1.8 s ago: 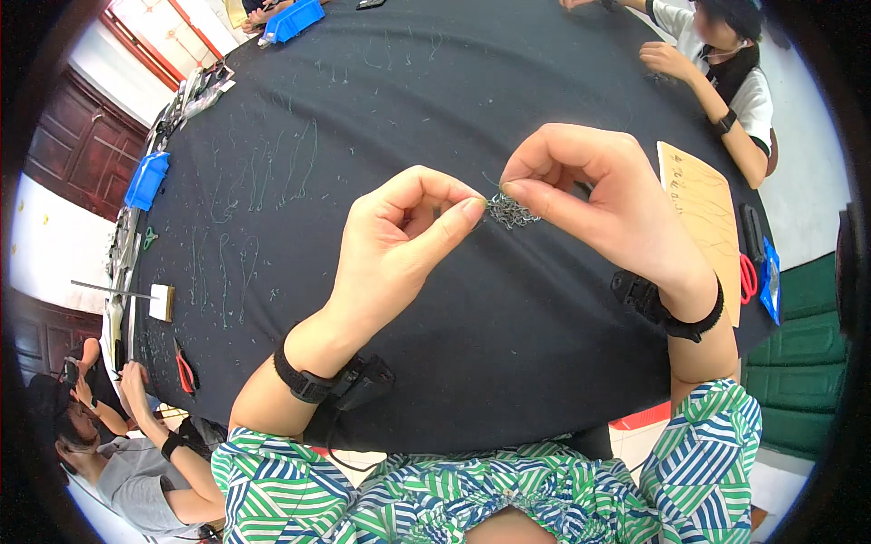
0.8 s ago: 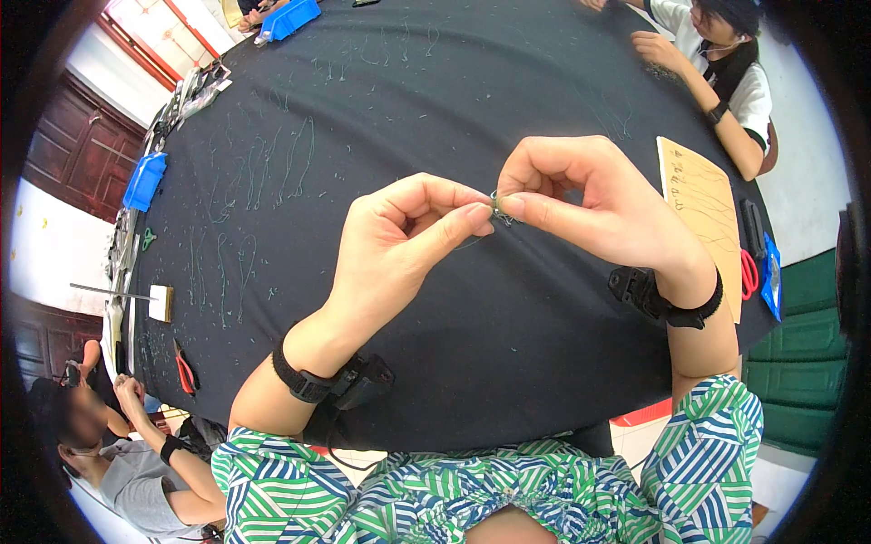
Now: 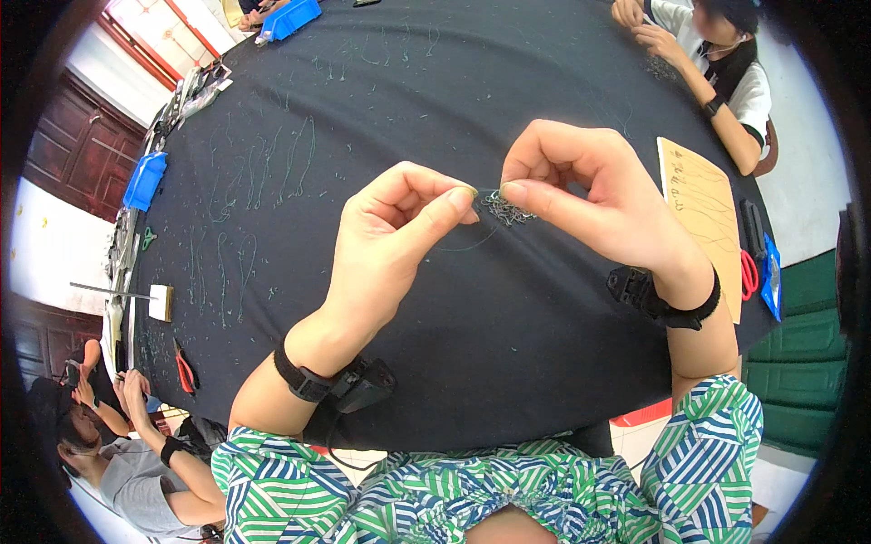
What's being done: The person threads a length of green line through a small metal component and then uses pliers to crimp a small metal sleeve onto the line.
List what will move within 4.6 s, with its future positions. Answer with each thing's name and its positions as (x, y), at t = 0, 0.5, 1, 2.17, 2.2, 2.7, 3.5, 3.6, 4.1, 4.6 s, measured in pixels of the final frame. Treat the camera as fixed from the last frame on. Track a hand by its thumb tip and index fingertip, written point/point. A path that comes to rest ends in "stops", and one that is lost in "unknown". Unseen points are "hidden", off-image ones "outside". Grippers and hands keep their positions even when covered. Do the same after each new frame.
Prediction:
thin green line: (490, 234) (491, 240) (490, 246) (479, 247) (479, 248) (478, 214) (470, 246) (466, 238) (464, 186) (472, 213)
small metal fishing hook: (478, 192) (493, 200) (493, 200) (481, 199) (481, 199) (478, 204) (466, 192) (463, 192) (462, 186) (473, 200)
left hand: (461, 199)/(465, 193) (474, 208)/(481, 197) (475, 209)/(482, 198) (465, 201)/(466, 200) (465, 201)/(466, 200) (466, 206)/(458, 209) (453, 182)/(457, 191) (448, 179)/(452, 192) (448, 186)/(439, 189) (461, 199)/(451, 202)
right hand: (515, 195)/(523, 191) (515, 197)/(517, 201) (514, 198)/(513, 208) (501, 214)/(501, 214) (504, 212)/(505, 213) (498, 209)/(497, 207) (471, 203)/(466, 214) (469, 211)/(470, 218) (488, 201)/(488, 192) (474, 193)/(478, 198)

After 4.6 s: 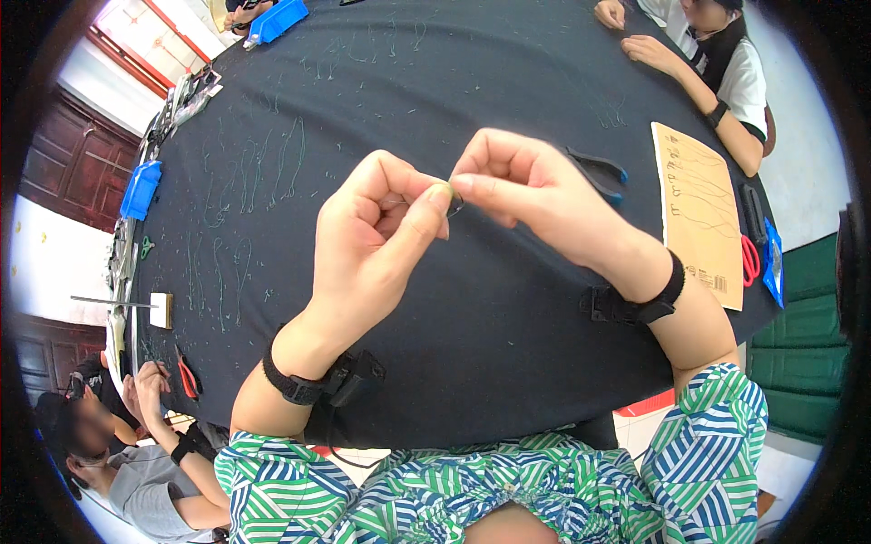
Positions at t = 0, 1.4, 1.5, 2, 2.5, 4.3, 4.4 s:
thin green line: (455, 208) (454, 199) (454, 196) (446, 196) (457, 180) (469, 264) (469, 264)
small metal fishing hook: (455, 194) (456, 188) (459, 189) (442, 177) (428, 169) (455, 187) (456, 187)
left hand: (442, 195)/(433, 198) (439, 191)/(433, 195) (438, 193)/(432, 194) (426, 185)/(423, 185) (418, 175)/(414, 177) (436, 189)/(438, 188) (437, 190)/(439, 189)
right hand: (456, 187)/(461, 193) (457, 189)/(459, 194) (459, 194)/(464, 200) (469, 194)/(473, 194) (492, 161)/(491, 157) (475, 198)/(481, 198) (474, 196)/(482, 197)

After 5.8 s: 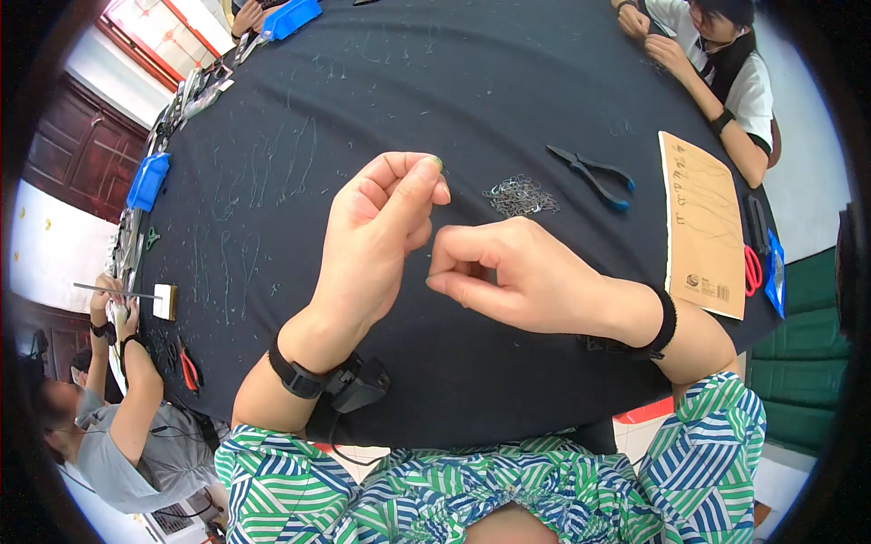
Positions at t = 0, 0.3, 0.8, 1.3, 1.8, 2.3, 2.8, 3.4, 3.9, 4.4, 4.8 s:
thin green line: (471, 264) (471, 264) (471, 264) (471, 264) (471, 264) (471, 264) (472, 264) (501, 234) (500, 228) (496, 220) (463, 230)
small metal fishing hook: (444, 169) (457, 176) (470, 186) (472, 197) (477, 204) (464, 193) (465, 191) (471, 197) (497, 237) (490, 229) (473, 210)
left hand: (425, 162)/(439, 168) (436, 169)/(448, 178) (451, 182)/(460, 184) (456, 201)/(462, 201) (460, 204)/(462, 205) (452, 190)/(457, 198) (452, 190)/(453, 194) (455, 196)/(460, 194) (481, 237)/(479, 237) (479, 232)/(479, 230) (462, 214)/(466, 213)
right hand: (447, 281)/(457, 280) (451, 295)/(458, 291) (452, 319)/(455, 309) (498, 212)/(500, 194) (503, 212)/(508, 204) (539, 215)/(537, 201) (540, 274)/(534, 256) (534, 238)/(537, 229) (526, 220)/(534, 210) (526, 212)/(531, 201) (519, 173)/(531, 166)

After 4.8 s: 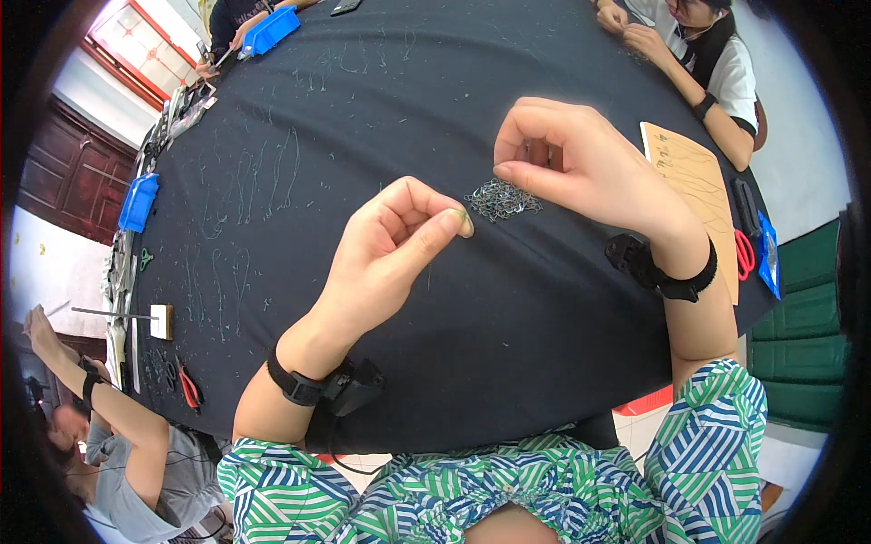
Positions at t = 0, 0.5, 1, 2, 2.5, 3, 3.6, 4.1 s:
thin green line: (456, 234) (455, 199) (462, 178) (447, 178) (464, 194) (470, 202) (465, 207) (455, 230)
small metal fishing hook: (464, 214) (457, 203) (458, 204) (440, 182) (468, 208) (471, 210) (466, 207) (461, 199)
left hand: (453, 219)/(457, 218) (437, 202)/(447, 204) (437, 199)/(447, 208) (424, 184)/(426, 179) (445, 213)/(445, 206) (457, 217)/(453, 211) (454, 219)/(448, 209) (444, 205)/(441, 201)
right hand: (507, 175)/(519, 167) (466, 190)/(466, 189) (482, 151)/(473, 158) (485, 159)/(473, 174) (491, 179)/(496, 171) (490, 200)/(501, 188) (493, 204)/(499, 194) (502, 195)/(512, 183)

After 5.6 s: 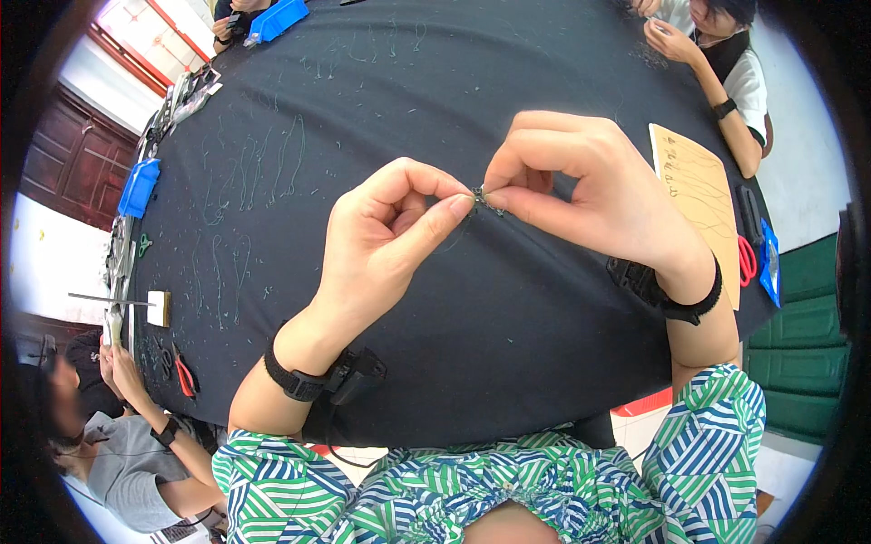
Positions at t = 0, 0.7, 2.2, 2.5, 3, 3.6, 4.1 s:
thin green line: (460, 234) (467, 205) (461, 207) (445, 216) (437, 228) (452, 195) (442, 251)
small metal fishing hook: (476, 197) (471, 197) (460, 188) (451, 185) (446, 174) (452, 186) (456, 185)
left hand: (454, 207)/(454, 199) (448, 201)/(446, 201) (449, 193)/(443, 195) (440, 181)/(436, 179) (430, 173)/(423, 175) (436, 189)/(427, 187) (440, 185)/(435, 185)
right hand: (508, 199)/(511, 187) (485, 210)/(491, 195) (479, 183)/(469, 192) (460, 205)/(458, 211) (461, 198)/(472, 187) (483, 177)/(483, 168) (466, 189)/(458, 195)

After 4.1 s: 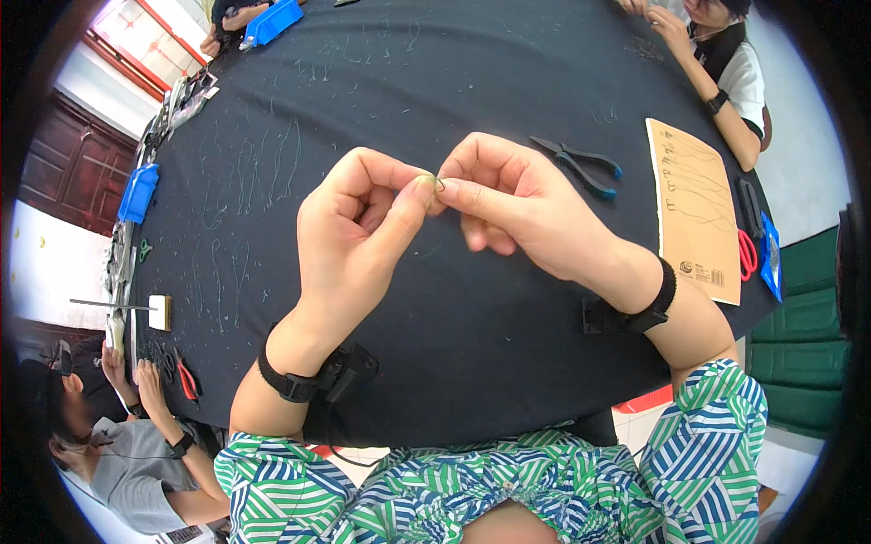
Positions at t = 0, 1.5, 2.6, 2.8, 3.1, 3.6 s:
thin green line: (427, 252) (427, 222) (434, 192) (435, 196) (436, 194) (437, 183)
right hand: (450, 190)/(443, 195) (459, 209)/(472, 201) (451, 207)/(461, 212) (451, 220)/(463, 219) (457, 216)/(469, 212) (470, 201)/(477, 191)

